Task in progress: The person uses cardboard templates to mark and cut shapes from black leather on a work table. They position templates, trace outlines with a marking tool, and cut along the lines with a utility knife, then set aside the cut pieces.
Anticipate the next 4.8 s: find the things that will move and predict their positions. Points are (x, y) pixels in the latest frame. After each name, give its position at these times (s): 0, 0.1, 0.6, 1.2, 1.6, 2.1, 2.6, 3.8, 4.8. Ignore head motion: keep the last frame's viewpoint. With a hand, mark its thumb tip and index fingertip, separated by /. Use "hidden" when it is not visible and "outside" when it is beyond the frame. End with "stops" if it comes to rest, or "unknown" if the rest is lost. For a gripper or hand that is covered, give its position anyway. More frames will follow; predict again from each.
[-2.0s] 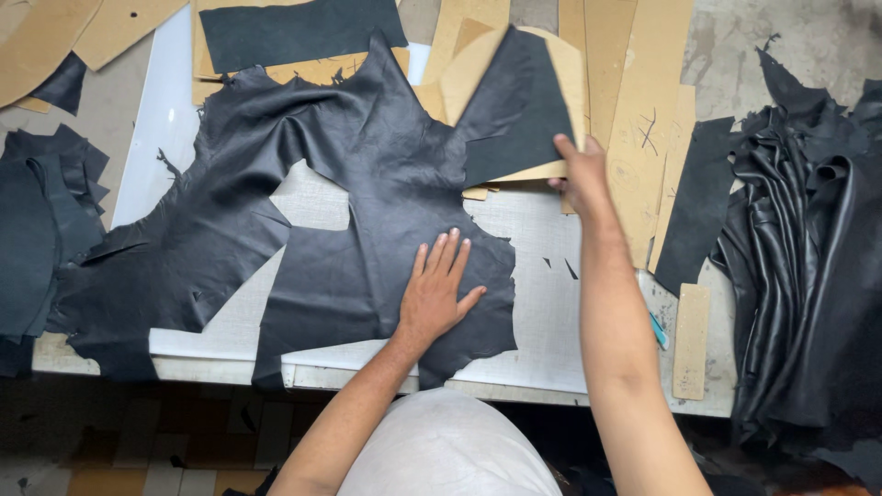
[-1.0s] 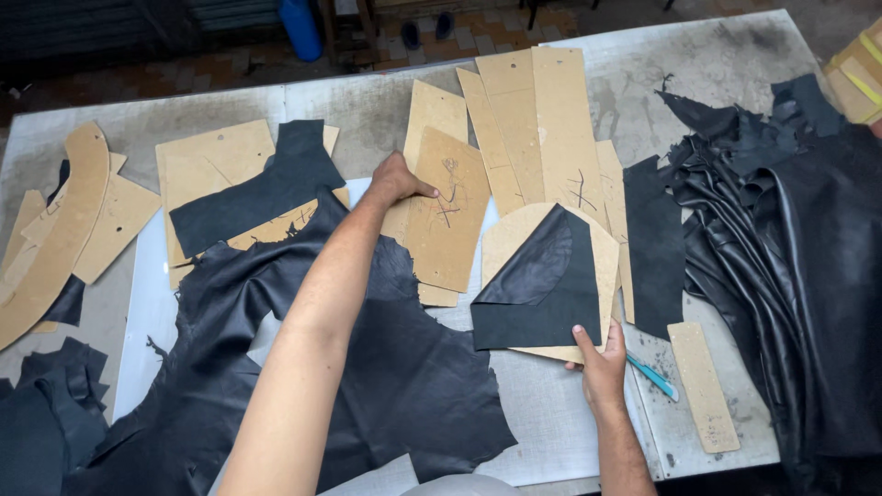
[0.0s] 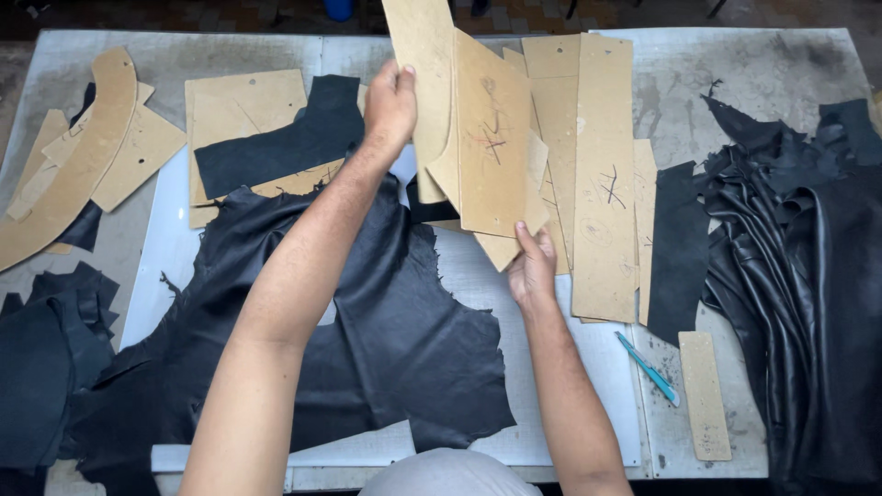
large black leather hide: (345, 310) (345, 310) (345, 310) (345, 310) (345, 310) (248, 322) (260, 301) stops
stack of cardboard templates with red XL mark: (492, 145) (507, 158) (487, 184) stops
long curved cardboard template: (423, 69) (396, 85) (86, 331) (371, 434) (585, 294) (392, 383) (372, 391) (374, 384) (376, 383)
left hand: (408, 48)/(412, 40) (359, 42)/(372, 49) (58, 385)/(63, 354) (379, 401)/(364, 380) (283, 422)/(249, 414) (272, 420)/(258, 430) (306, 427)/(285, 403) (322, 413)/(289, 358) (317, 409)/(286, 360)
right hand: (523, 216)/(533, 202) (538, 222)/(558, 206) (472, 309)/(477, 277) (526, 390)/(519, 352) (668, 382)/(708, 353) (510, 382)/(536, 334) (487, 378)/(508, 336) (503, 395)/(504, 387) (646, 372)/(648, 354)

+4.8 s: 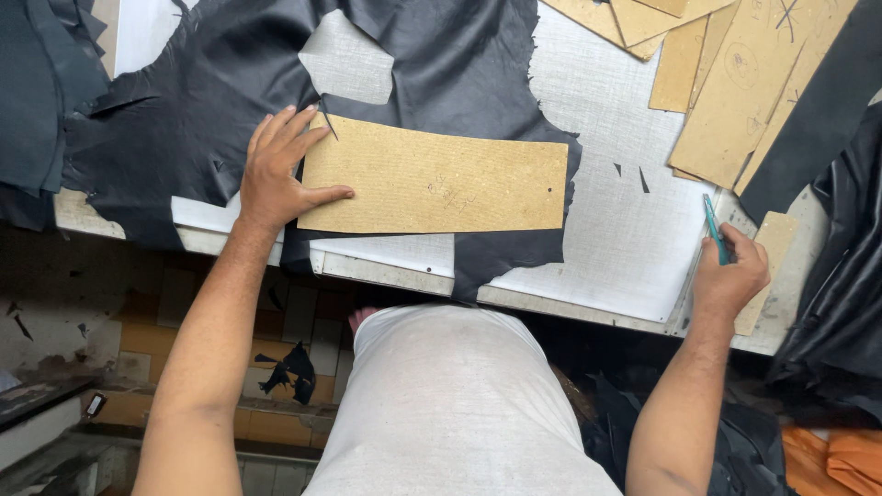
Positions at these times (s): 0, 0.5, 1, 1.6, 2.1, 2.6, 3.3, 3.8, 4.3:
long curved cardboard template: (437, 179) (434, 181) (439, 178) (444, 185) (437, 188) (439, 187) (453, 189) (447, 192) (435, 189)
teal utility knife: (715, 230) (558, 160) (324, 104) (590, 142) (579, 161) (566, 247) (530, 246) (502, 246) (572, 265)
left hand: (357, 197)/(326, 133) (357, 195)/(327, 132) (363, 200)/(324, 135) (371, 216)/(327, 141) (371, 221)/(329, 144) (370, 224)/(359, 140) (355, 179)/(385, 142) (355, 188)/(390, 152) (334, 180)/(377, 150)
right hand: (711, 242)/(726, 225) (561, 170)/(555, 152) (337, 111)/(330, 100) (601, 152)/(584, 138) (577, 167)/(583, 155) (565, 242)/(569, 233) (332, 254)/(315, 235) (448, 253)/(430, 236) (559, 260)/(581, 230)

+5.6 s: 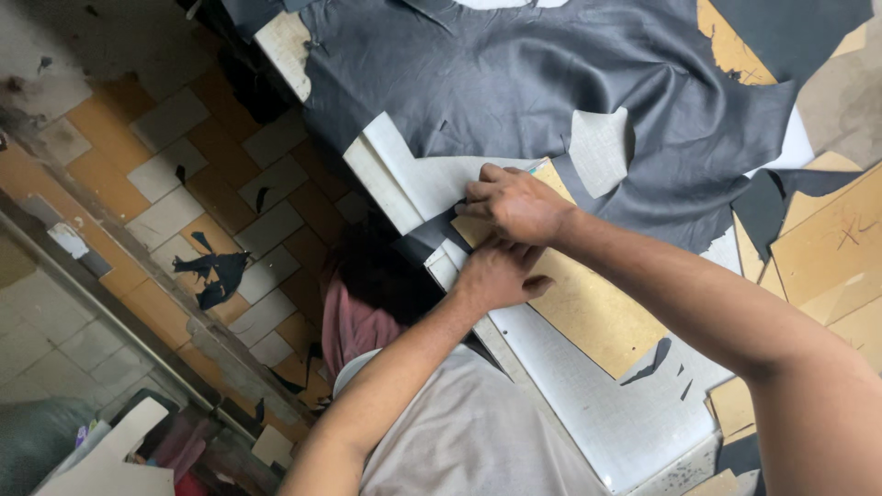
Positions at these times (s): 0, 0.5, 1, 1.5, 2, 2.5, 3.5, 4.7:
long curved cardboard template: (572, 282) (564, 270) (554, 275) (554, 275) (554, 275) (549, 270) (604, 288) (810, 177)
long curved black leather panel: hidden hidden hidden hidden hidden hidden (670, 311) outside
teal utility knife: hidden (622, 173) (658, 380) (584, 340) (587, 338) (614, 368) (632, 396) (717, 447)
black leather strip offcut with thin tail: (425, 240) (425, 240) (405, 249) (418, 229) (366, 183) (485, 335) stops
small black leather sliver: (650, 362) (650, 362) (654, 349) (551, 351) (553, 347) (556, 342) (553, 312) (590, 318)
left hand: (551, 284)/(542, 230) (540, 275)/(544, 226) (419, 244)/(408, 234) (412, 227)/(409, 210) (327, 160)/(321, 161) (452, 256)/(445, 212) (601, 256)/(601, 234) (542, 363)/(564, 321)
right hand: (492, 218)/(466, 206) (593, 169)/(590, 153) (635, 361)/(654, 355) (550, 328)/(580, 302) (548, 322)/(579, 297) (582, 344)/(585, 325) (610, 372)/(607, 367) (653, 296)/(685, 293)

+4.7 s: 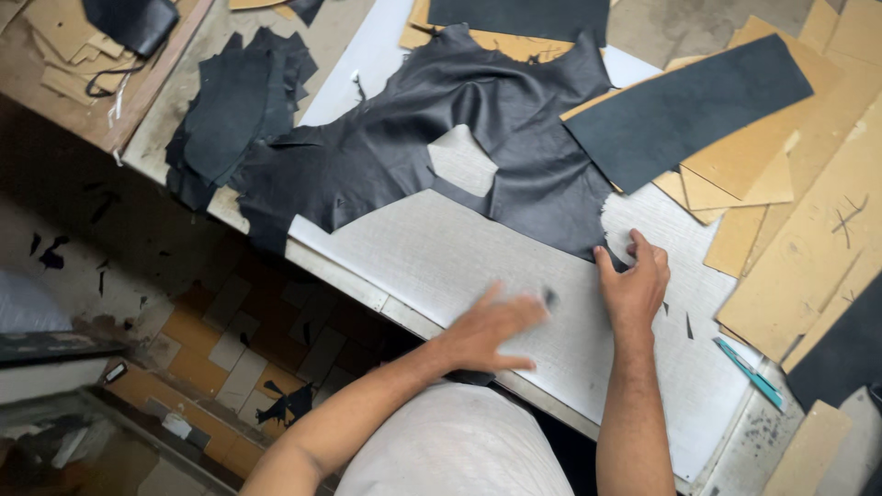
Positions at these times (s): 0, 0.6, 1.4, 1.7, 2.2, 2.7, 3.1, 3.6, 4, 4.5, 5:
large black leather hide: (434, 131) (448, 165) (492, 240) (497, 244) (472, 250) (490, 229) (471, 221) (471, 221) (471, 221) (477, 225) (474, 245)
left hand: (525, 358)/(530, 312) (342, 223)/(346, 210) (429, 197)/(425, 182) (529, 217)/(518, 195) (390, 250)/(413, 191) (407, 239)/(395, 202) (472, 273)/(493, 260) (585, 348)/(608, 292) (494, 242)/(510, 196) (521, 188)/(510, 179) (518, 201)/(525, 195)
right hand: (605, 253)/(633, 236) (597, 317)/(599, 318) (601, 318)/(616, 322) (566, 340)/(587, 338) (630, 363)/(644, 320) (566, 305)/(605, 291) (542, 316)/(581, 301) (556, 352)/(563, 339) (493, 298)/(501, 277) (449, 254)/(488, 217) (546, 263)/(607, 242)

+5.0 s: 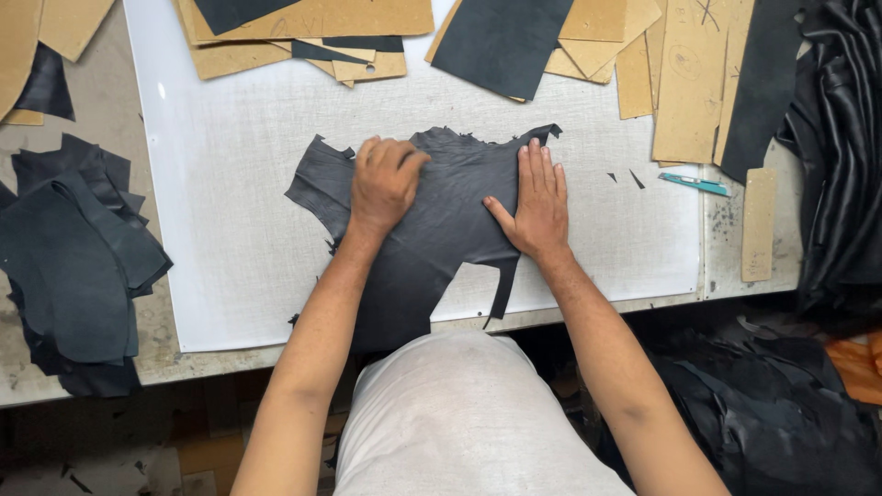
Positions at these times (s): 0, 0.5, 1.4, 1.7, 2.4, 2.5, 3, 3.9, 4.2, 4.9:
teal utility knife: (695, 183) (695, 183) (657, 218) (623, 228) (631, 237) (629, 235) (643, 221) (608, 279) (576, 246) (385, 228)
rectangular cardboard template marked XX XL: (331, 19) (331, 19) (331, 19) (331, 19) (336, 4) outside (336, 88) (496, 261) (464, 225) (445, 216)
L-shaped black leather piece: (245, 12) (245, 12) (245, 12) (245, 12) outside outside (282, 28) stops
left hand: (424, 158)/(427, 149) (526, 301)/(522, 228) (359, 188)/(312, 151) (301, 135)/(258, 97) (231, 1)/(213, 4) outside (245, 127)/(217, 86) (389, 262)/(386, 225) (311, 229)/(307, 223) (353, 241)/(341, 248)
right hand: (485, 198)/(524, 146) (580, 180)/(583, 156) (662, 204)/(666, 184) (632, 221)/(629, 191) (640, 215)/(640, 199) (637, 213)/(637, 199) (630, 210)/(629, 198) (576, 270)/(586, 239) (547, 240)/(568, 215) (373, 252)/(364, 197)

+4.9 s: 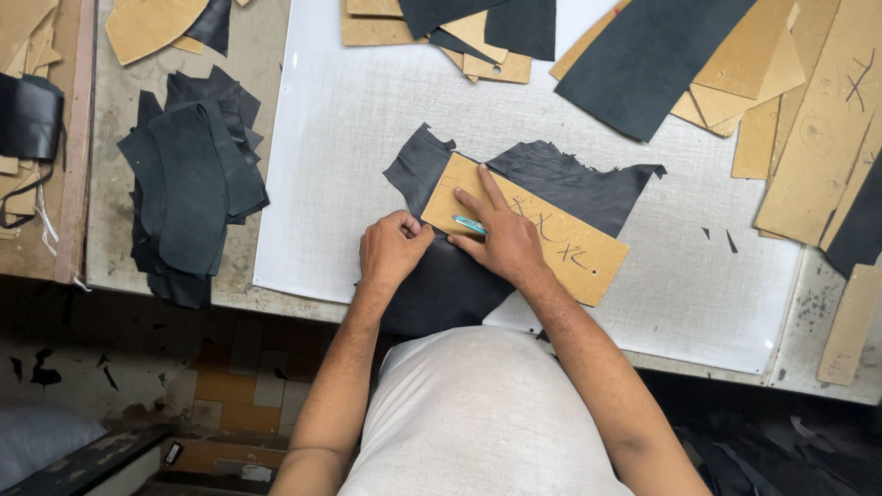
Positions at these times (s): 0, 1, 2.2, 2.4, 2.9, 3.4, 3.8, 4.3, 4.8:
teal utility knife: (470, 225) (455, 222) (597, 318) (596, 320) (599, 314) (611, 322) (591, 303) (603, 312) (595, 310)
rectangular cardboard template marked XX XL: (526, 229) (519, 229) (501, 226) (499, 225) (504, 227) (502, 219) (505, 222) (505, 222) (517, 235)
left hand: (431, 228)/(418, 232) (411, 214)/(404, 225) (408, 235)/(433, 180) (401, 225)/(434, 176) (403, 237)/(432, 177) (406, 223)/(432, 164) (440, 243)/(445, 171) (440, 246)/(444, 175) (430, 247)/(448, 180)
right hand: (450, 244)/(456, 190) (438, 242)/(446, 190) (577, 307)/(579, 295) (572, 307)/(576, 292) (580, 299)/(588, 287) (577, 308)/(600, 292) (567, 304)/(583, 305) (584, 300)/(597, 301) (568, 304)/(597, 280)

